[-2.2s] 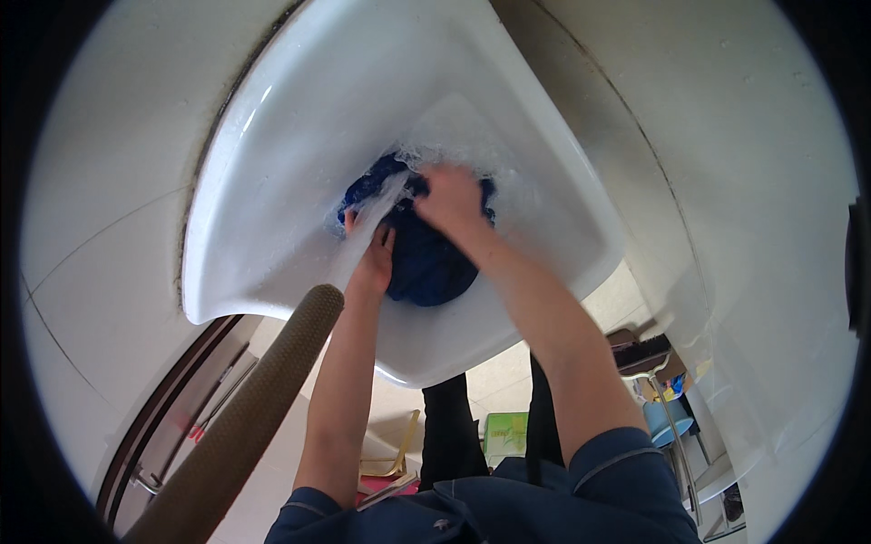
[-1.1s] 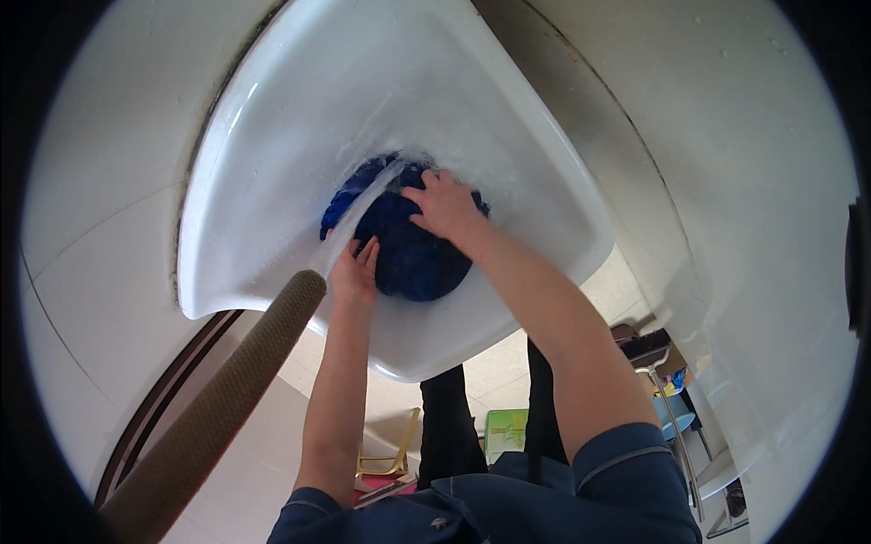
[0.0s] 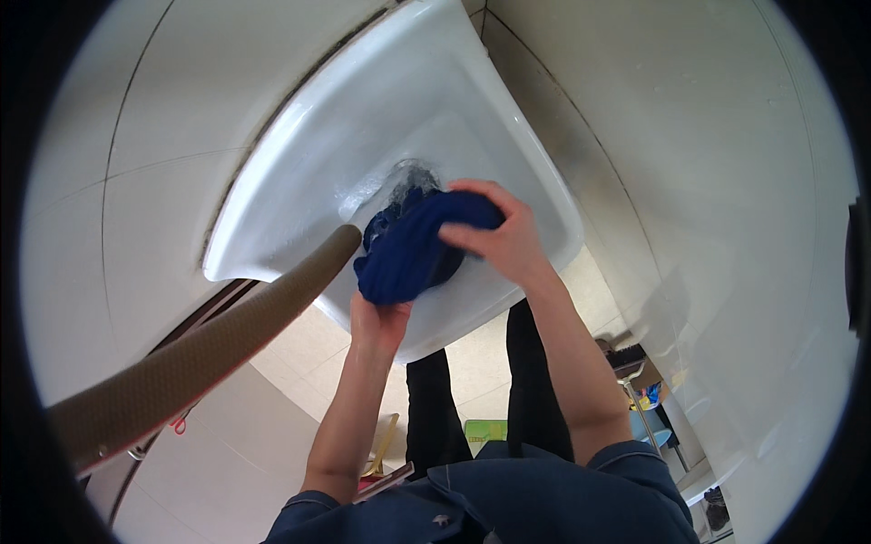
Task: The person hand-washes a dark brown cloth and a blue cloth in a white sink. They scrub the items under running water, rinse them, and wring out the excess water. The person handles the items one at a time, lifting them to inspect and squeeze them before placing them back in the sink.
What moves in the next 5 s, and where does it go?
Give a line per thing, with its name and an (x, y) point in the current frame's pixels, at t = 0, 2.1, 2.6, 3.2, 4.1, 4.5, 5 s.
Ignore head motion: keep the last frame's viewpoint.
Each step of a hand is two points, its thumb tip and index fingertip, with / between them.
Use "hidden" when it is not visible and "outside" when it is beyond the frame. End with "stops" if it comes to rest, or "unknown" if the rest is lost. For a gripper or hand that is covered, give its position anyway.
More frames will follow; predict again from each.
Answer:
bright blue cloth: (415, 242) (426, 289) (407, 302) (489, 266) hidden hidden hidden
left hand: (373, 262)/(392, 248) (472, 338)/(490, 327) (450, 311)/(452, 301) (440, 342)/(451, 337) unknown
right hand: (441, 245)/(438, 198) (377, 292)/(402, 292) (381, 297)/(392, 288) (501, 226)/(478, 234) unknown

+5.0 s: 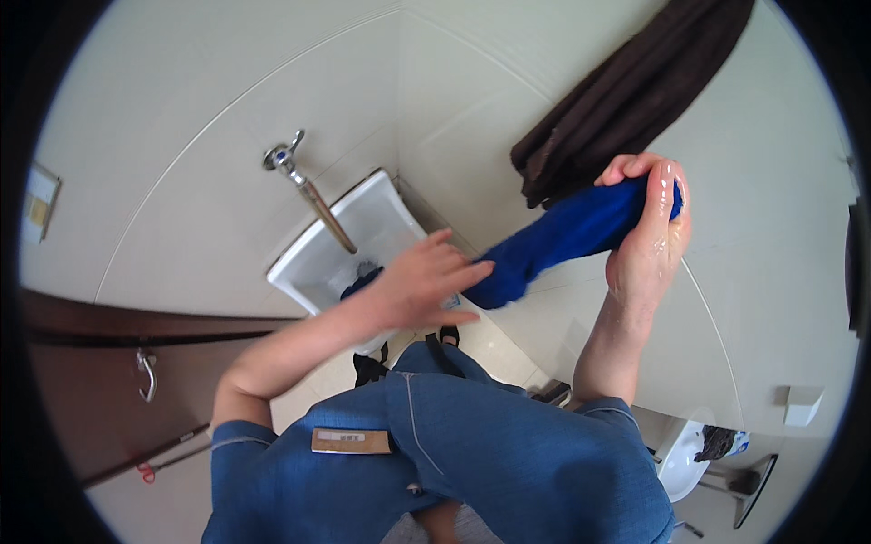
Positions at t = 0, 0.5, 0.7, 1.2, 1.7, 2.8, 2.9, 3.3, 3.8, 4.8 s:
bright blue cloth: (572, 231) (490, 181) (460, 170) (468, 232) (493, 272) (717, 218) (582, 261) stops
left hand: (469, 300)/(479, 258) (393, 84)/(405, 75) (414, 20)/(432, 14) (476, 174)/(483, 142) (584, 253)/(589, 244) (736, 173)/(748, 148) (664, 200)/(683, 186) (372, 298)/(373, 289) (378, 301)/(350, 278) (375, 283)/(364, 265)
right hand: (661, 160)/(628, 169) (694, 178)/(668, 186) (619, 226)/(624, 198) (544, 222)/(538, 204) (595, 297)/(603, 263) (835, 234)/(844, 229) (802, 296)/(810, 297) (428, 295)/(422, 287) (364, 286)/(366, 273) (375, 279)/(379, 275)

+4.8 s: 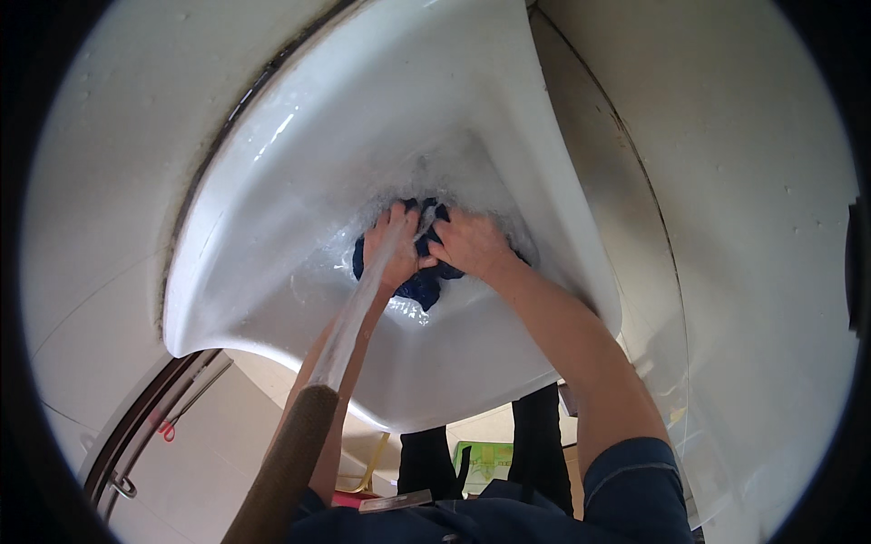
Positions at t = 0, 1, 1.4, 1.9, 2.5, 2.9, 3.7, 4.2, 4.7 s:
dark navy cloth: (425, 254) (432, 255) (431, 267) (438, 309) (435, 324) (426, 351) (452, 352) (441, 354) (433, 336)
left hand: (433, 255)/(412, 212) (428, 249)/(406, 222) (398, 307)/(378, 279) (367, 399)/(376, 379) (364, 369)/(366, 361) (359, 456)/(349, 462) (386, 388)/(394, 374) (320, 434)/(326, 424) (341, 440)/(332, 445)
right hand: (432, 246)/(443, 235) (427, 240)/(437, 241) (464, 241)/(471, 235) (545, 308)/(543, 295) (455, 452)/(457, 423) (473, 435)/(465, 400) (493, 534)/outside (537, 460)/(515, 450) (483, 404)/(486, 387)

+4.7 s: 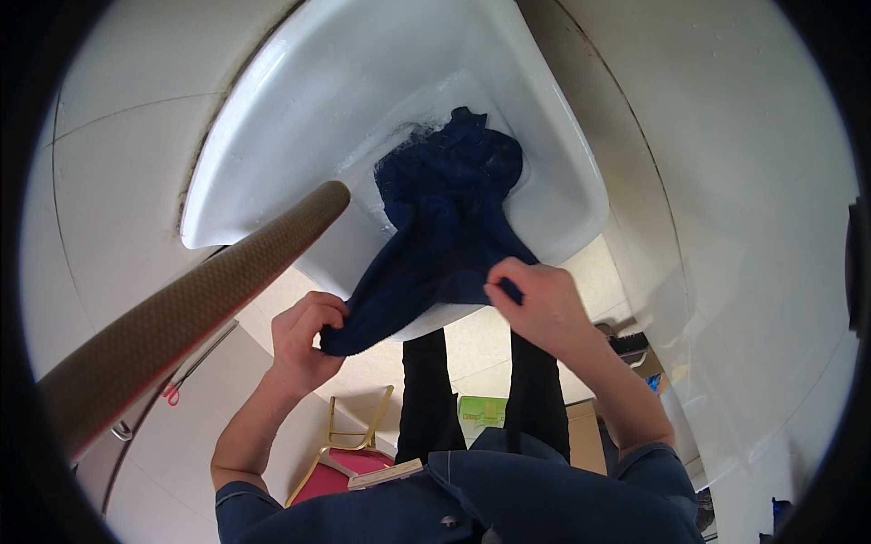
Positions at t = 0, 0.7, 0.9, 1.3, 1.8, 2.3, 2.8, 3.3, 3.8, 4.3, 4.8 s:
dark navy cloth: (442, 224) (449, 236) (445, 233) (443, 243) (451, 201) (439, 230) hidden (435, 215) (433, 177) (435, 190) (423, 188)
left hand: (347, 330)/(338, 325) (328, 326)/(312, 332) (341, 348)/(317, 353) (330, 370)/(298, 371) (368, 264)/(367, 257) (362, 255)/(369, 231) (360, 243)/(423, 255) (418, 277)/(416, 261) (470, 235)/(457, 218) (424, 229)/(417, 229) (367, 181)/(395, 169)
right hand: (489, 293)/(492, 275) (547, 316)/(555, 311) (517, 327)/(522, 321) (499, 301)/(505, 283) (440, 304)/(448, 261) (395, 380)/(378, 352) unknown

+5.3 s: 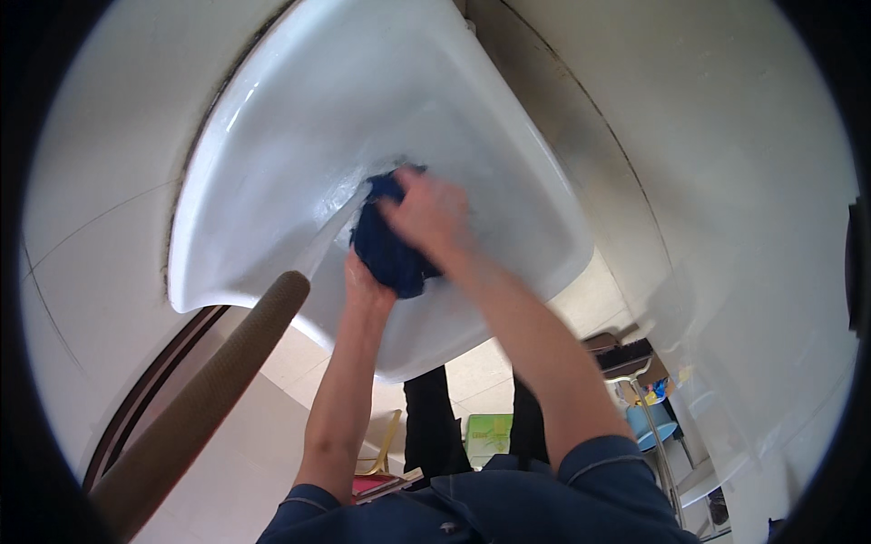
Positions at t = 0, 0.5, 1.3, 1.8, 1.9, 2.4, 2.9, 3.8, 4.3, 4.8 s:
dark navy cloth: (392, 238) (392, 230) (441, 221) (502, 210) (506, 208) (490, 244) (430, 254) (411, 250) (433, 227) (424, 212)
left hand: (359, 229)/(377, 215) (380, 240)/(327, 212) (396, 220)/(376, 203) (434, 330)/(416, 304) (429, 321)/(410, 300) (464, 237)/(448, 187) (331, 289)/(327, 247) (413, 358)/(399, 358) (419, 266)/(401, 255) (384, 235)/(391, 230)
right hand: (373, 214)/(392, 193) (413, 224)/(403, 185) (450, 249)/(450, 182) (549, 227)/(561, 163) (551, 226)/(562, 166) (491, 314)/(492, 238) (438, 312)/(427, 241) (428, 242)/(405, 186) (454, 201)/(451, 161) (426, 169)/(428, 135)

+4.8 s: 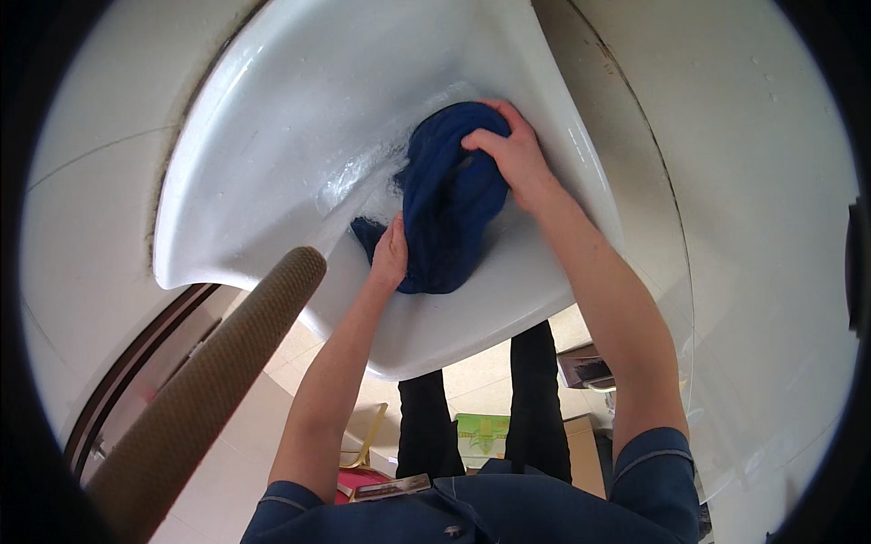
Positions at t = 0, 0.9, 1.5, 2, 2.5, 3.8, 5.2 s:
dark navy cloth: (446, 197) (434, 213) (401, 245) (416, 213) (422, 222) (410, 215) (417, 217)
left hand: (399, 218)/(403, 215) (431, 211)/(419, 174) (355, 186)/(381, 171) (344, 185)/(365, 173) (354, 210)/(379, 197) (353, 196)/(376, 186) (350, 196)/(370, 189)
right hand: (461, 150)/(463, 117) (457, 191)/(438, 152) (363, 311)/(362, 276) (420, 174)/(436, 144) (400, 200)/(402, 172) (405, 195)/(405, 167) (401, 207)/(396, 181)

